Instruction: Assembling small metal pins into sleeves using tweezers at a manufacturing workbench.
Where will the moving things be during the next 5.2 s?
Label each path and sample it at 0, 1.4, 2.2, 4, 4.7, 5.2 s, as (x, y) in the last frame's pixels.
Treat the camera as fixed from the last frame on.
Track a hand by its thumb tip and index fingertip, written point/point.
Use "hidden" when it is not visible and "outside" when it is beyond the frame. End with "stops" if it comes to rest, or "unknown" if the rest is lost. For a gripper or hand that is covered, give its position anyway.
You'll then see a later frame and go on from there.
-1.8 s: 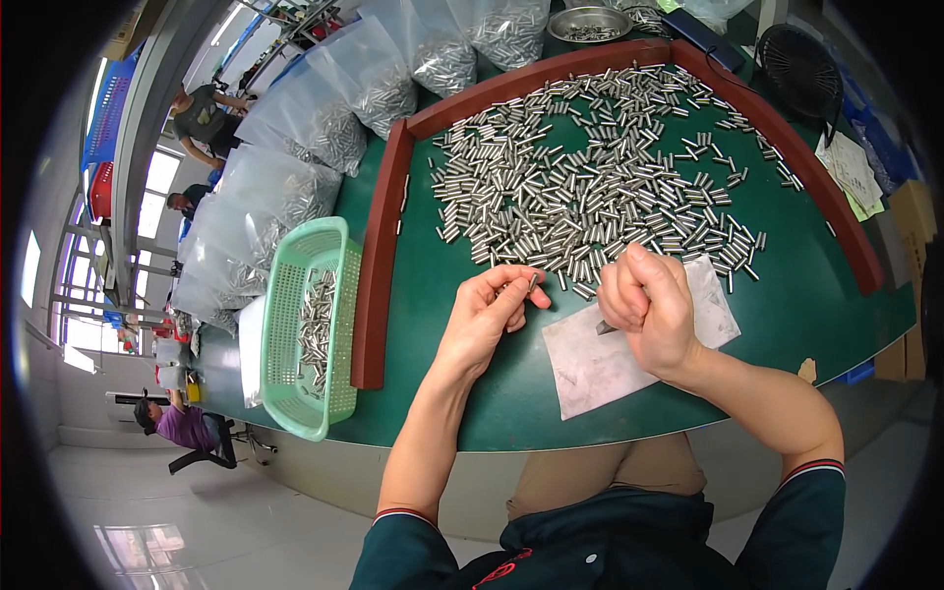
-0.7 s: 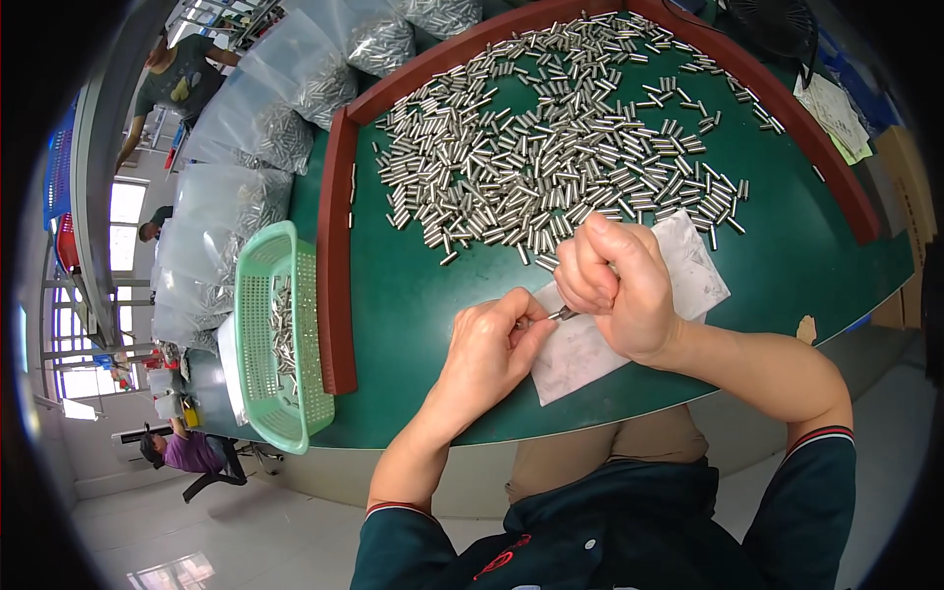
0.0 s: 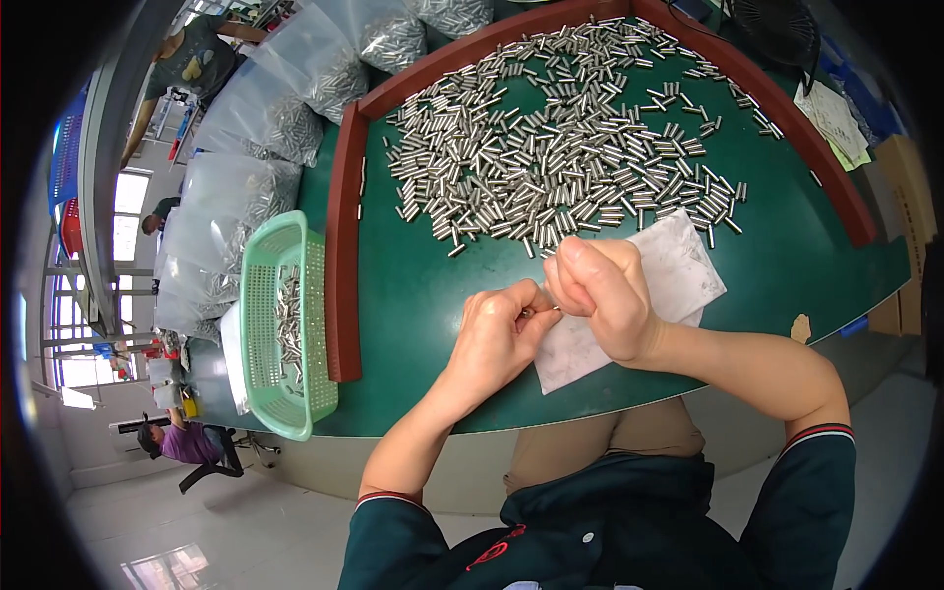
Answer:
handful of small metal sleeves: (524, 314) (430, 269) hidden hidden hidden hidden
small silver metal sleeve: hidden (467, 251) (468, 256) (482, 260) (550, 305) (507, 275)
left hand: (549, 312)/(534, 316) (457, 261)/(451, 261) (461, 253)/(477, 254) (474, 264)/(485, 257) (538, 314)/(529, 312) (498, 273)/(501, 281)
right hand: (564, 251)/(583, 302) (587, 218)/(609, 281) (582, 217)/(606, 282) (582, 214)/(606, 277) (597, 213)/(611, 284) (596, 212)/(614, 277)

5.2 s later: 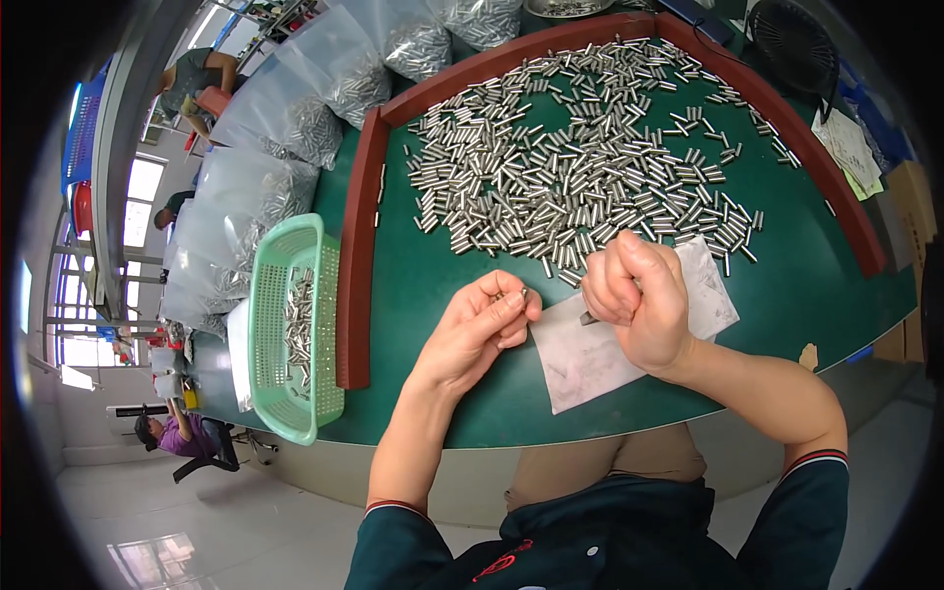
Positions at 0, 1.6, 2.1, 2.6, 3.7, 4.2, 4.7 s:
left hand: (516, 291)/(518, 299) (516, 284)/(522, 286) (510, 277)/(525, 279) (499, 257)/(507, 290) (537, 284)/(533, 275) stops

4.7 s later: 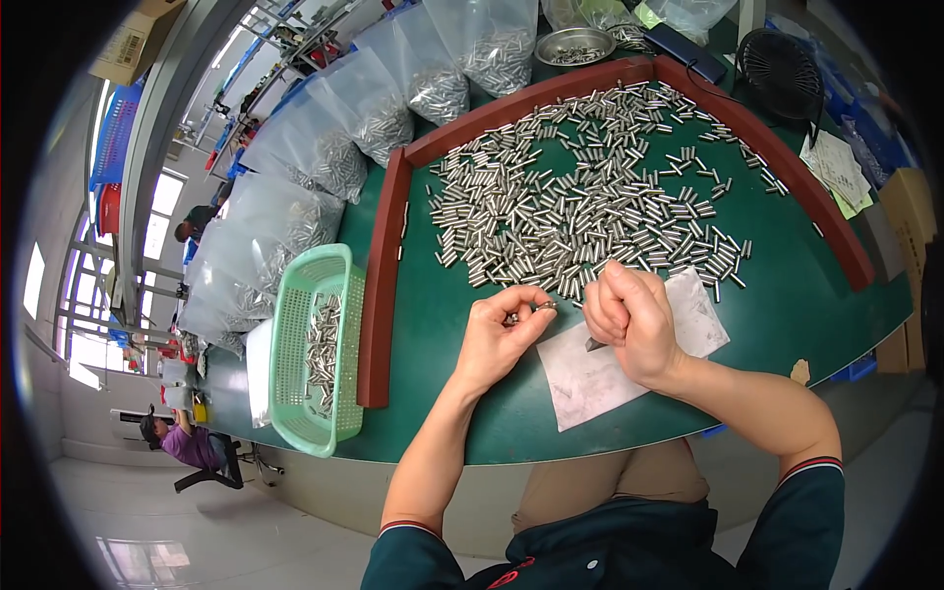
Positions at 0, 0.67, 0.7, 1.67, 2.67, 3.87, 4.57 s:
handful of small metal sleeves: (510, 319) (504, 322) (504, 324) (533, 359) (532, 355) (538, 364) hidden
small silver metal sleeve: (544, 305) (538, 309) (538, 311) (563, 355) (558, 355) (569, 352) (570, 353)
left hand: (544, 316)/(540, 308) (535, 318)/(535, 312) (535, 321)/(535, 315) (559, 364)/(550, 355) (559, 364)/(547, 353) (561, 363)/(554, 354) (564, 362)/(554, 362)
right hand: (609, 262)/(624, 322) (607, 268)/(621, 326) (607, 268)/(620, 325) (609, 273)/(621, 334) (577, 306)/(589, 351) (611, 267)/(623, 328) (591, 290)/(604, 345)

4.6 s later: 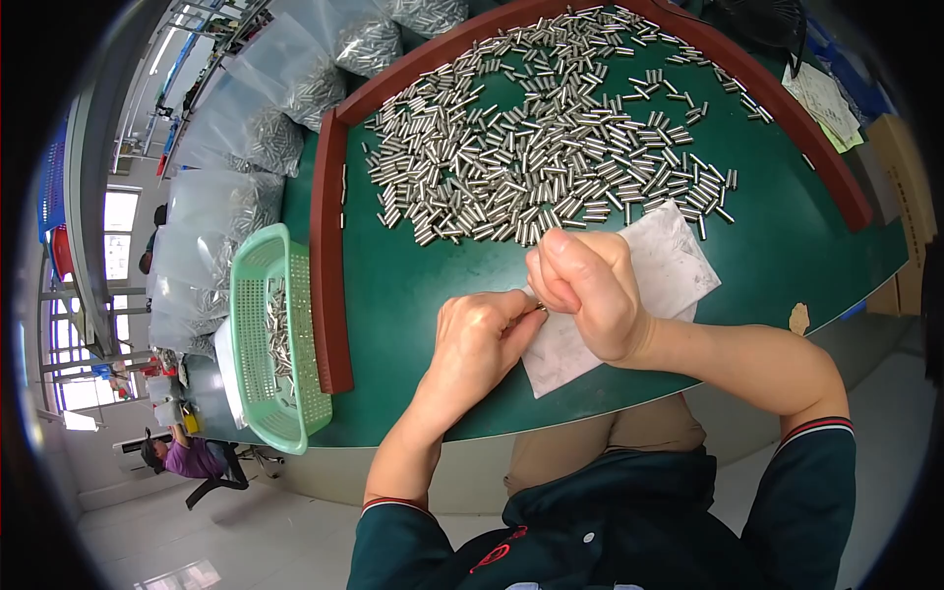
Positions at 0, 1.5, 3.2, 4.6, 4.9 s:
handful of small metal sleeves: hidden (476, 293) (468, 268) (507, 320) (506, 319)
small silver metal sleeve: (538, 307) (498, 256) hidden hidden hidden
small silver metal sleeve: hidden hidden (493, 256) (547, 304) (546, 303)
left hand: (533, 317)/(522, 319) (478, 250)/(511, 256) (488, 260)/(500, 255) (535, 313)/(528, 311) (538, 313)/(528, 314)
right hand: (553, 234)/(576, 298) (584, 190)/(606, 256) (583, 185)/(606, 251) (578, 200)/(602, 275) (573, 214)/(595, 283)

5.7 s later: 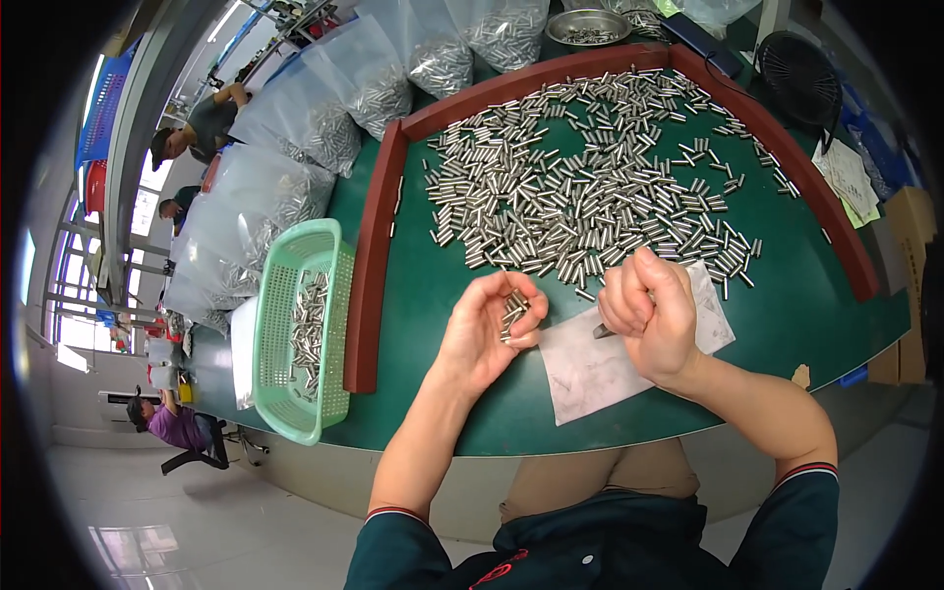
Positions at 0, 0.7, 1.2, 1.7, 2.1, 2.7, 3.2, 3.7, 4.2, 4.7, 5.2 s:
handful of small metal sleeves: (513, 311) (523, 297) (515, 302) (519, 306) hidden hidden hidden hidden (508, 339) hidden hidden
small silver metal sleeve: hidden hidden (549, 294) (554, 296) (579, 342) (578, 341) (579, 342) (577, 340) (541, 300) hidden hidden
left hand: (500, 270)/(522, 294) (545, 286)/(537, 287) (542, 300)/(544, 295) (547, 306)/(551, 300) (571, 348)/(556, 344) (569, 349)/(554, 345) (570, 348)/(555, 347) (573, 345)/(558, 344) (531, 293)/(546, 297) (357, 266)/(370, 257) (456, 261)/(453, 253)

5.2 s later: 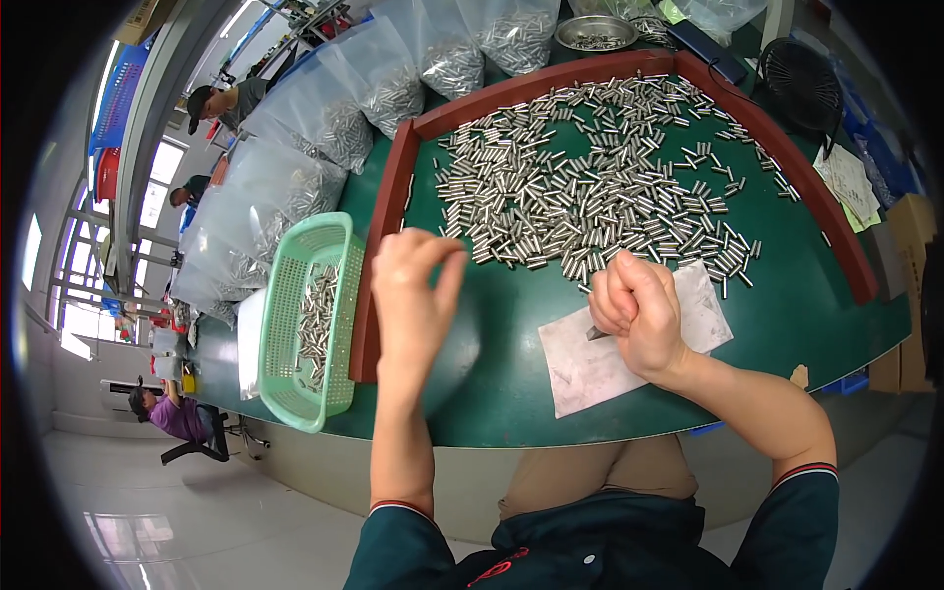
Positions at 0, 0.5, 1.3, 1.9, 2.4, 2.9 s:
left hand: (454, 258)/(451, 250) (532, 277)/(533, 277) (537, 278)/(529, 267) (539, 280)/(534, 269) stops

